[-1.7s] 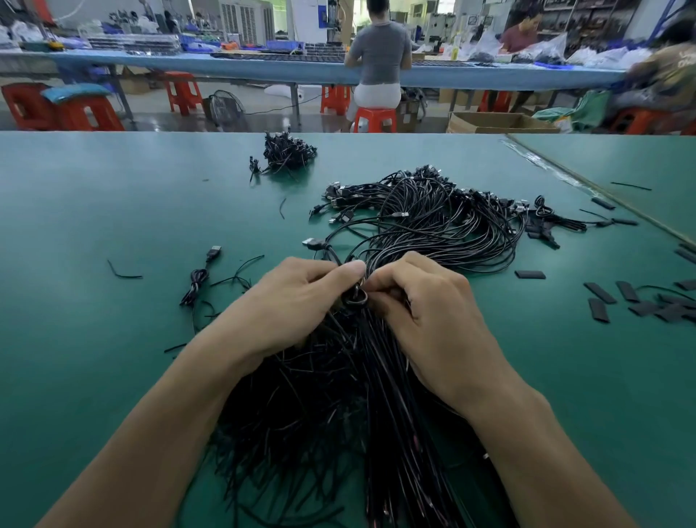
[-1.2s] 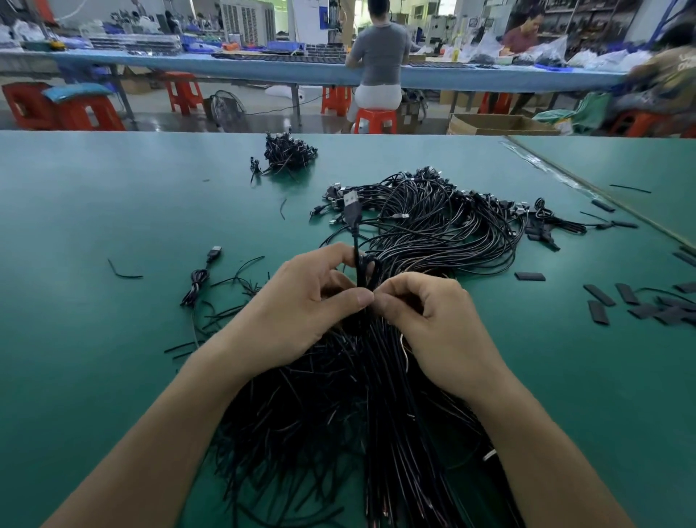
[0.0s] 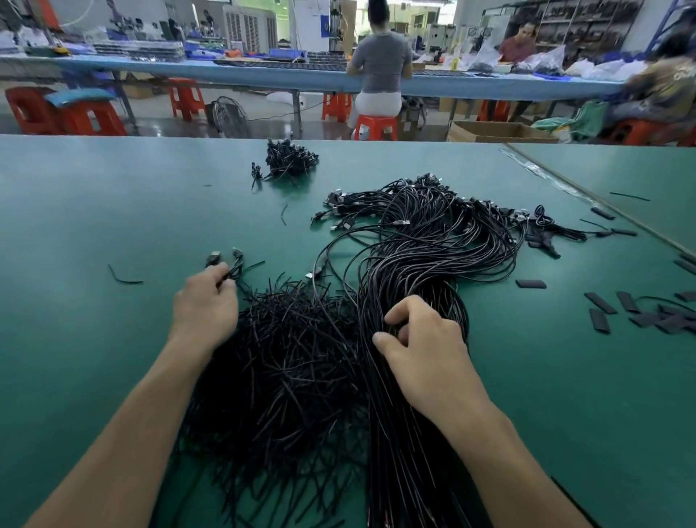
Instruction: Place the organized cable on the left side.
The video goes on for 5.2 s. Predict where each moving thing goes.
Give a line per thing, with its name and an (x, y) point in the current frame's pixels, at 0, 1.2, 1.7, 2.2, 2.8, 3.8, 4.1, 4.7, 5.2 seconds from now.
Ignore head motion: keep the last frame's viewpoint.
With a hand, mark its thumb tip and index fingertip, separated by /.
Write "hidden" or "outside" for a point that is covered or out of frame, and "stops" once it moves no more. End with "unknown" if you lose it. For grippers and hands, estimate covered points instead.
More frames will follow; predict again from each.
black USB cable: (232, 272) (246, 279) stops
black USB cable: hidden (326, 361) (346, 277) (385, 239) (330, 324) (326, 319) (339, 291) (330, 292) (350, 304)
left hand: (229, 282)/(229, 271) (228, 200)/(235, 246) (327, 258)/(327, 269) (380, 286)/(344, 283) (377, 238)/(423, 275) (369, 238)/(417, 279) (319, 213)/(369, 221) (359, 232)/(338, 282) (366, 248)/(387, 303)
right hand: (377, 330)/(384, 315) (447, 326)/(424, 329) (369, 277)/(359, 307) (416, 260)/(407, 284) (363, 301)/(352, 320) (385, 265)/(381, 306) (355, 314)/(376, 346) (383, 265)/(387, 296) (359, 305)/(364, 321)

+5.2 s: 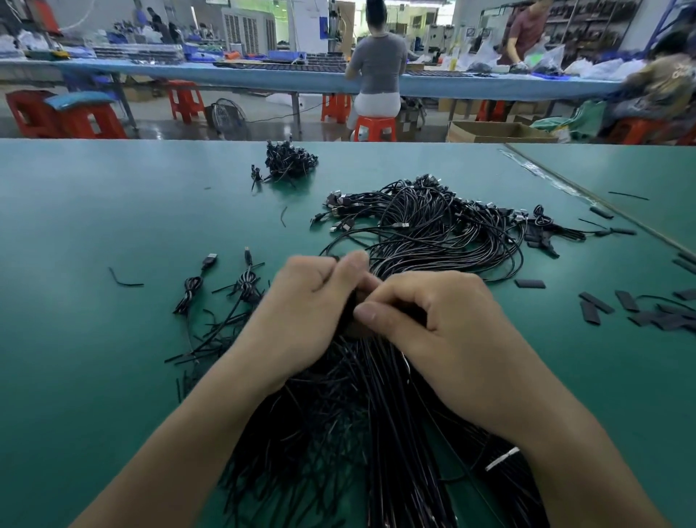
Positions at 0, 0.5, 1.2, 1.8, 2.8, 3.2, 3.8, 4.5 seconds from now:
black USB cable: (348, 305) (325, 323) (376, 296) (317, 268) (313, 270) (322, 272) (390, 283) (355, 304)
left hand: (364, 249)/(386, 304) (375, 262)/(336, 324) (427, 358)/(390, 314) (339, 266)/(312, 300) (332, 243)/(318, 316) (348, 261)/(306, 308) (388, 261)/(364, 323) (357, 268)/(350, 321)
right hand: (357, 305)/(362, 322) (365, 297)/(380, 292) (379, 274)/(393, 282) (385, 267)/(378, 322) (316, 380)/(316, 380) (308, 370)/(315, 371) (406, 264)/(399, 278) (358, 286)/(361, 290)

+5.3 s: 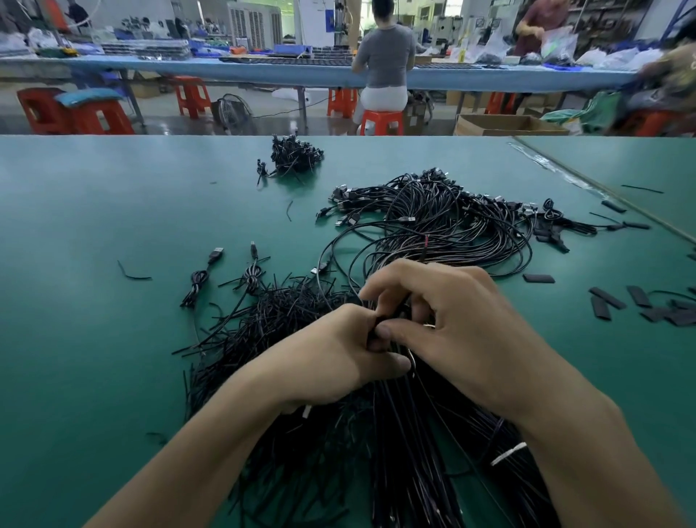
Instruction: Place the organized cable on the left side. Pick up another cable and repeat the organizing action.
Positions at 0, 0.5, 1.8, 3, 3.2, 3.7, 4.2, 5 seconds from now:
black USB cable: (385, 322) (367, 313) (388, 255) (396, 260) (400, 275) (386, 253) (357, 266) (396, 281)
left hand: (406, 360)/(375, 362) (394, 334)/(396, 349) (407, 282)/(389, 230) (391, 282)/(396, 222) (363, 283)/(410, 279) (383, 282)/(404, 274) (394, 248)/(395, 271) (394, 297)/(407, 300)
right hand: (377, 329)/(361, 296) (365, 299)/(366, 294) (395, 268)/(424, 271) (396, 269)/(435, 270) (403, 265)/(446, 267) (397, 260)/(438, 268) (365, 286)/(405, 295) (404, 268)/(444, 273)

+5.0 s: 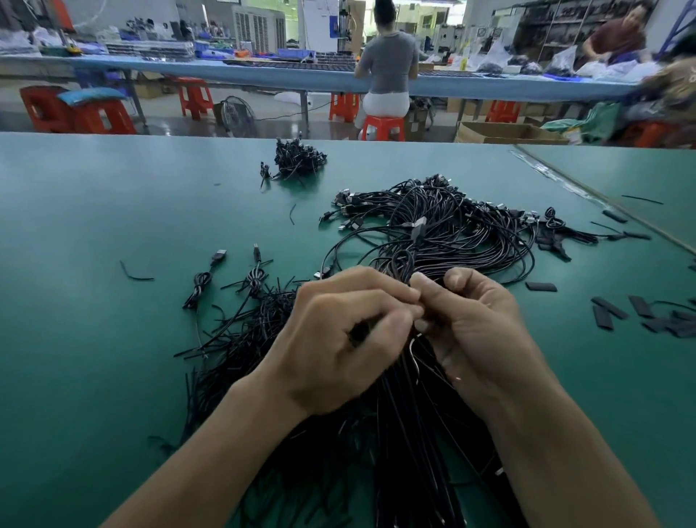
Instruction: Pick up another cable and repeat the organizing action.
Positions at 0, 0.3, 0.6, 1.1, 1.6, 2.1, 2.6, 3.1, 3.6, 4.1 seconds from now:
black USB cable: (408, 288) (399, 262) (389, 273) (213, 262) (246, 262) (244, 268) stops
black USB cable: hidden hidden hidden hidden hidden (291, 312) (328, 348) (368, 279) (394, 189) (396, 215)
left hand: (402, 304)/(414, 307) (409, 301)/(391, 271) (385, 297)/(386, 287) (204, 265)/(213, 254) (257, 278)/(253, 263) (357, 293)/(365, 252) (203, 177)/(240, 257) (357, 268)/(349, 274) (397, 284)/(354, 274) (350, 258)/(362, 295)
right hand: (411, 274)/(451, 281) (413, 269)/(453, 277) (398, 285)/(426, 289) (363, 345)/(379, 331) (381, 335)/(393, 341) (288, 378)/(271, 383) (459, 334)/(453, 347) (367, 291)/(358, 316) (452, 245)/(421, 257) (447, 251)/(427, 251)

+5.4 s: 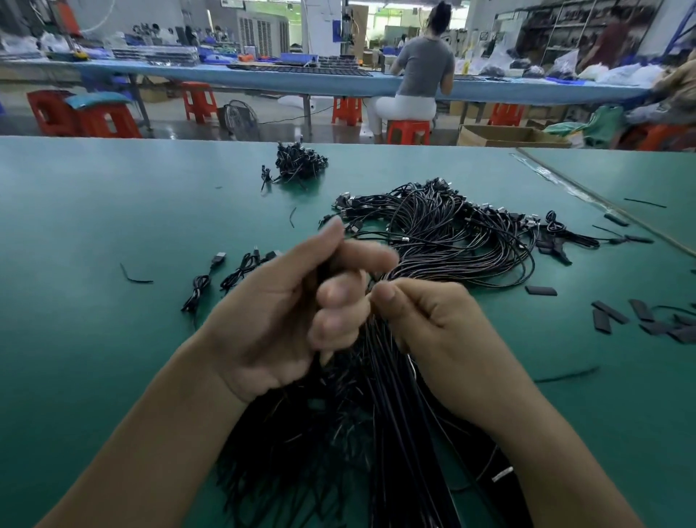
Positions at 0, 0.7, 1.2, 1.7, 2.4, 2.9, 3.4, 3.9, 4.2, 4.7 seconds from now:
black USB cable: (323, 294) (329, 286) (351, 314) (334, 332) (371, 289) (380, 288) (305, 260) (334, 276) (322, 267) (381, 286)
left hand: (351, 227)/(401, 262) (361, 243)/(337, 303) (374, 266)/(386, 335) (385, 270)/(338, 334) (425, 368)/(430, 321) (417, 326)/(394, 311) (324, 265)/(297, 294) (336, 251)/(305, 312) (308, 226)/(306, 306) (368, 248)/(379, 319)
right hand: (370, 279)/(369, 334) (390, 270)/(392, 292) (360, 311)/(363, 329) (380, 299)/(387, 304) (388, 271)/(395, 279) (389, 266)/(395, 277) (343, 340)/(358, 343) (306, 380)/(293, 374) (319, 352)/(319, 354) (401, 271)/(403, 272)

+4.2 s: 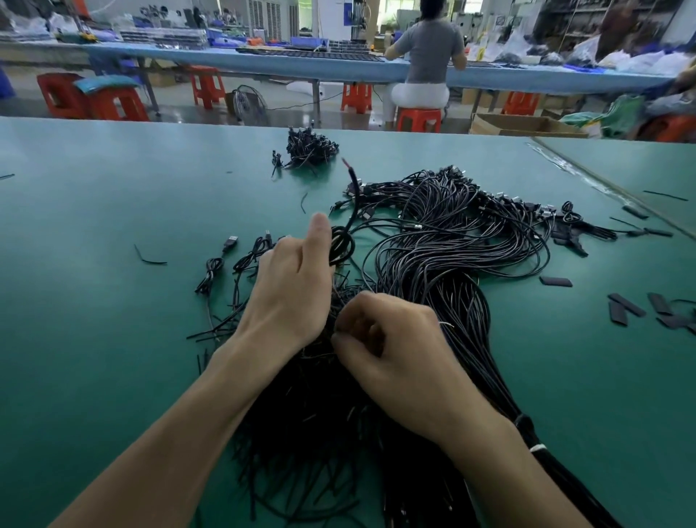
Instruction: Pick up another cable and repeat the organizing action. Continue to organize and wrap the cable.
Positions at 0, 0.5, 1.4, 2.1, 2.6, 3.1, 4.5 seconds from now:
black USB cable: (339, 248) (399, 269) (378, 288) (394, 307) (387, 328) (376, 302) (402, 241)
left hand: (326, 207)/(322, 288) (387, 231)/(396, 302) (372, 253)/(376, 314) (400, 336)/(379, 350) (407, 332)/(368, 347) (398, 273)/(399, 291) (425, 278)/(393, 248)
right hand: (334, 334)/(334, 336) (418, 255)/(422, 255) (384, 267)/(382, 266) (385, 321)/(374, 278) (388, 315)/(382, 305) (398, 276)/(405, 269) (414, 248)/(460, 252)

